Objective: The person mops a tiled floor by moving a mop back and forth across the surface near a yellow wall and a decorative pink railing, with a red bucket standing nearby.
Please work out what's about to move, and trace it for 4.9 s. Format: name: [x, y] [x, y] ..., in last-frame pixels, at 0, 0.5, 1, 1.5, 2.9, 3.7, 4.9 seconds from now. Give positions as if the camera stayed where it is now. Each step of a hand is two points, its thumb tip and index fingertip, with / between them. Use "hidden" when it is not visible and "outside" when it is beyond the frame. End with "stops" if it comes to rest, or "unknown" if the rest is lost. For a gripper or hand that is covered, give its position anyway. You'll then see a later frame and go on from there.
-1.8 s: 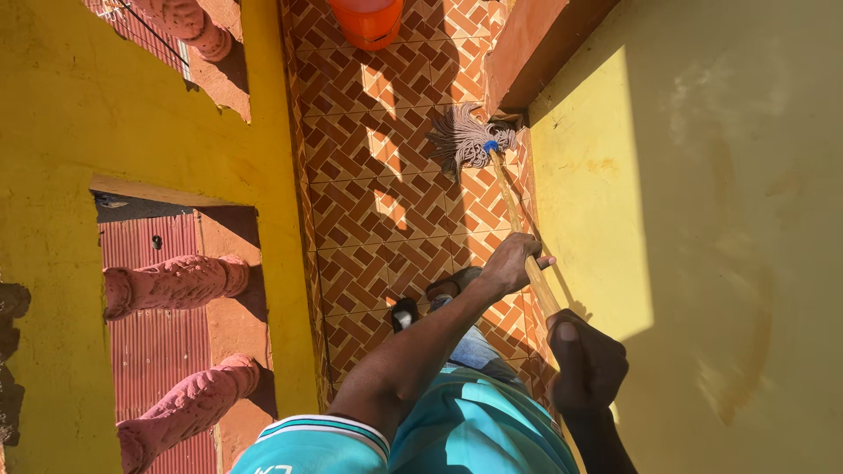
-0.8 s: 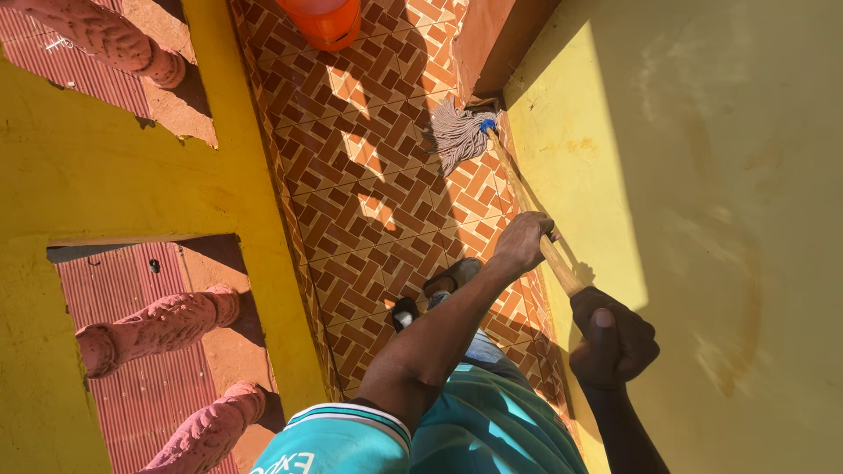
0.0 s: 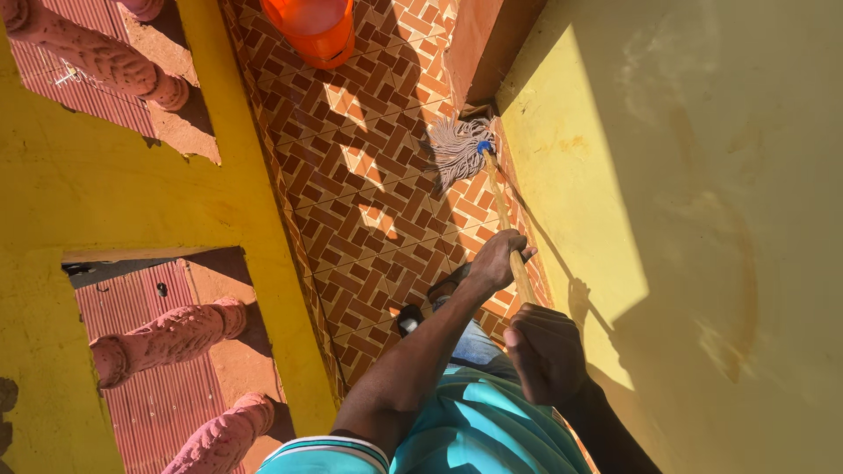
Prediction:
string mop with wooden handle: [502, 213] [508, 255] [489, 282] [399, 243] [335, 277] [306, 274] [337, 194]
left hand: [537, 250]/[512, 260] [568, 281]/[565, 272] [566, 322]/[563, 320] [445, 271]/[452, 261] [408, 265]/[396, 274] [375, 289]/[359, 280] [403, 202]/[391, 219]
right hand: [514, 332]/[525, 352] [700, 261]/[690, 331] [829, 403]/[790, 429] [580, 318]/[559, 351] [414, 367]/[441, 391] [348, 403]/[371, 404] [380, 268]/[402, 285]

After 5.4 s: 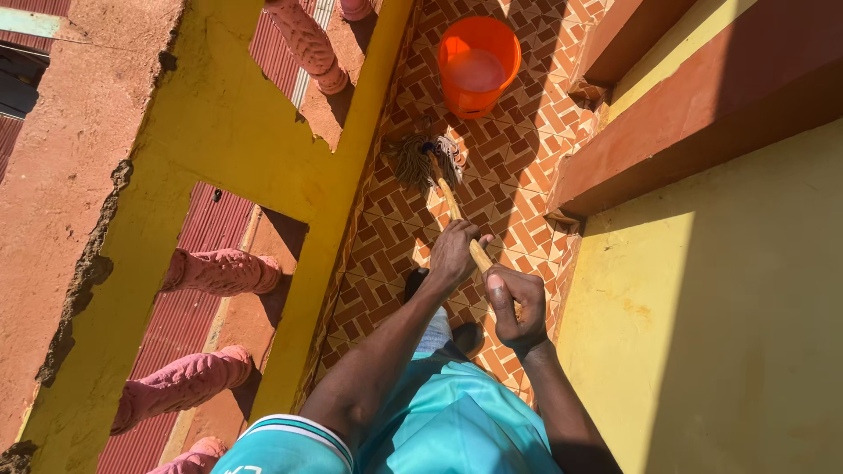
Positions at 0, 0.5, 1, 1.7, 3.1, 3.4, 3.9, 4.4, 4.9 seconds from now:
string mop with wooden handle: [453, 209] [430, 103] [403, 54] [419, 30] [508, 46] [520, 37] [543, 68] [577, 49] [564, 50]
left hand: [494, 238]/[478, 234] [470, 150]/[460, 156] [471, 95]/[459, 125] [464, 91]/[450, 96] [567, 119]/[558, 124] [545, 113]/[528, 119] [585, 152]/[579, 152] [590, 121]/[572, 131] [573, 137]/[561, 141]
right hand: [495, 277]/[499, 297] [479, 150]/[480, 182] outside/[547, 17] [500, 17]/[494, 63] outside/[671, 15] [534, 18]/[530, 55] outside/[712, 36] [578, 24]/[575, 59] outside/[602, 44]

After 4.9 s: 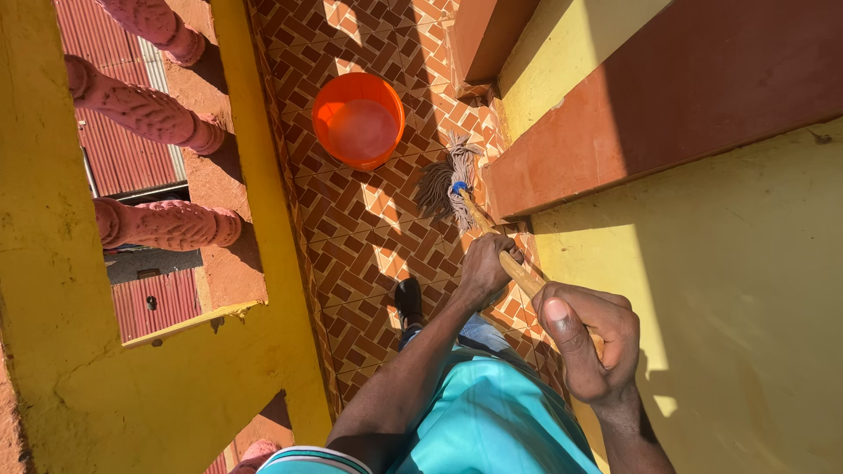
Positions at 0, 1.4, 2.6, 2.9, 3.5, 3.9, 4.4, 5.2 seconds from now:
string mop with wooden handle: [483, 224] [512, 91] [504, 24] [465, 38] [456, 28] [460, 54] [436, 26] [460, 32]
left hand: [518, 256]/[507, 259] [533, 150]/[515, 157] [532, 105]/[516, 112] [502, 117]/[501, 113] [493, 110]/[476, 105] [526, 108]/[501, 122] [487, 86]/[467, 108] [523, 91]/[510, 100]
right hand: [558, 301]/[558, 332] [647, 110]/[633, 157] outside/[588, 37] [641, 5]/[625, 64] [540, 39]/[532, 83] outside outside/[580, 20] outside

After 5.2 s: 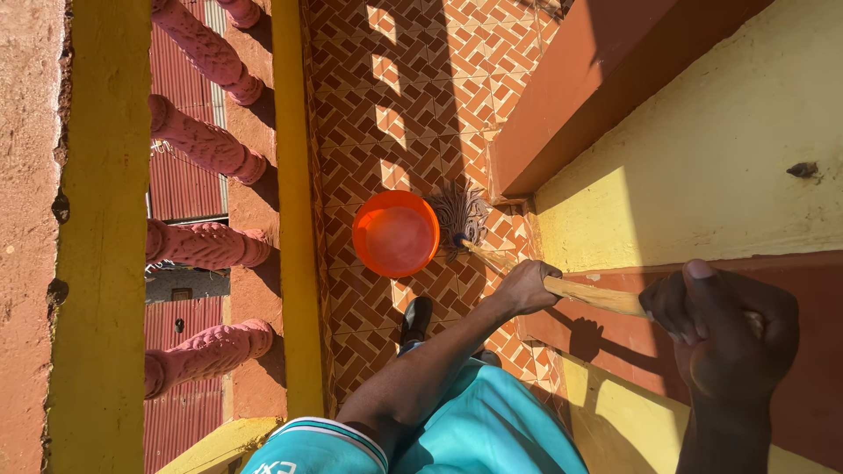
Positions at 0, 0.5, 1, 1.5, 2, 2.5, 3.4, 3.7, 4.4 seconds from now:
string mop with wooden handle: [498, 265] [497, 274] [492, 322] [424, 339] [308, 284] [301, 255] [293, 220] [278, 225] [346, 186]
left hand: [557, 287]/[543, 291] [553, 305]/[529, 308] [553, 329]/[530, 340] [485, 349]/[491, 337] [373, 275]/[367, 292] [373, 259]/[364, 270] [353, 251]/[339, 243] [354, 235]/[344, 251] [415, 189]/[405, 210]
right hand: [702, 268]/[710, 334] [683, 343]/[684, 398] [768, 357]/[762, 420] [687, 351]/[677, 397] [404, 332]/[414, 374] [375, 289]/[387, 335] [273, 321]/[297, 338] [254, 282]/[271, 305] [362, 187]/[383, 231]

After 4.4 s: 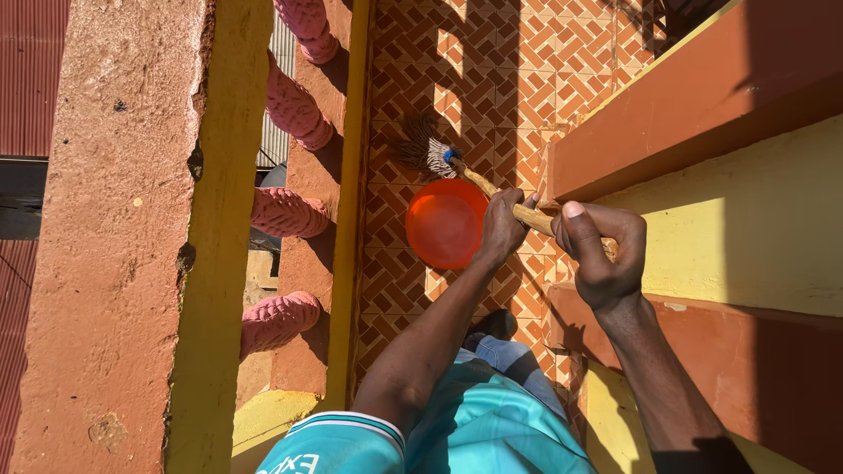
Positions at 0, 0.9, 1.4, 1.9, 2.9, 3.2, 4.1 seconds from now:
string mop with wooden handle: [486, 187] [588, 192] [581, 152] [610, 144] [601, 128] [564, 146] [602, 149]
left hand: [533, 195]/[515, 214] [700, 184]/[665, 208] [639, 144]/[630, 158] [702, 122]/[673, 145] [711, 113]/[688, 131] [668, 141]/[642, 159] [689, 124]/[669, 146]
right hand: [576, 207]/[579, 256] outside [713, 159]/[730, 177] outside outside outside outside

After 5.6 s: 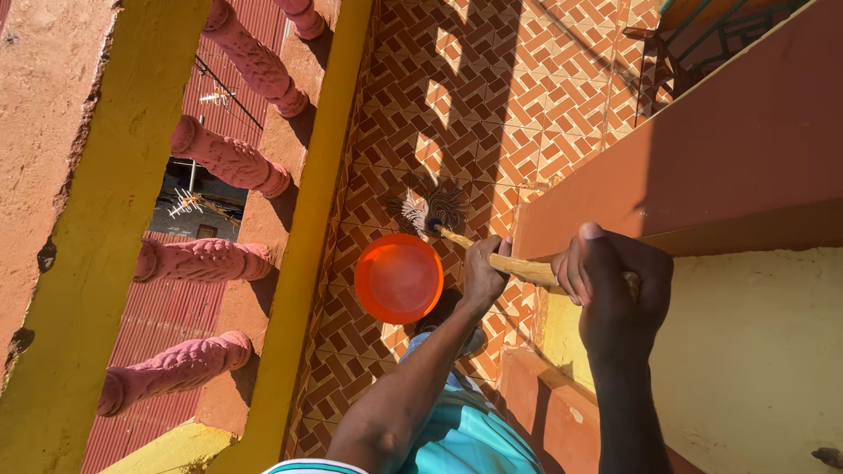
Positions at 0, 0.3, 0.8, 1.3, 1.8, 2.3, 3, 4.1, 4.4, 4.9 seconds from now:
string mop with wooden handle: [464, 242] [473, 245] [534, 252] [543, 275] [529, 290] [529, 290] [529, 290] [529, 290] hidden hidden
orange-red plastic bucket: [399, 278] [399, 278] [399, 278] [399, 278] [399, 278] [400, 272] [400, 279] [448, 102] [475, 69] outside
left hand: [510, 237]/[497, 259] [521, 229]/[510, 252] [601, 260]/[603, 251] [630, 283]/[607, 273] [460, 265]/[454, 278] [367, 259]/[367, 271] [362, 255]/[356, 264] [404, 87]/[402, 96] [430, 59]/[430, 69] outside
right hand: [593, 230]/[599, 295] [593, 164]/[589, 226] [765, 258]/outside [736, 273]/[819, 256] [634, 295]/[648, 307] [464, 271]/[450, 271] [447, 268]/[440, 277] [500, 71]/[492, 92] [531, 27]/[521, 50] outside

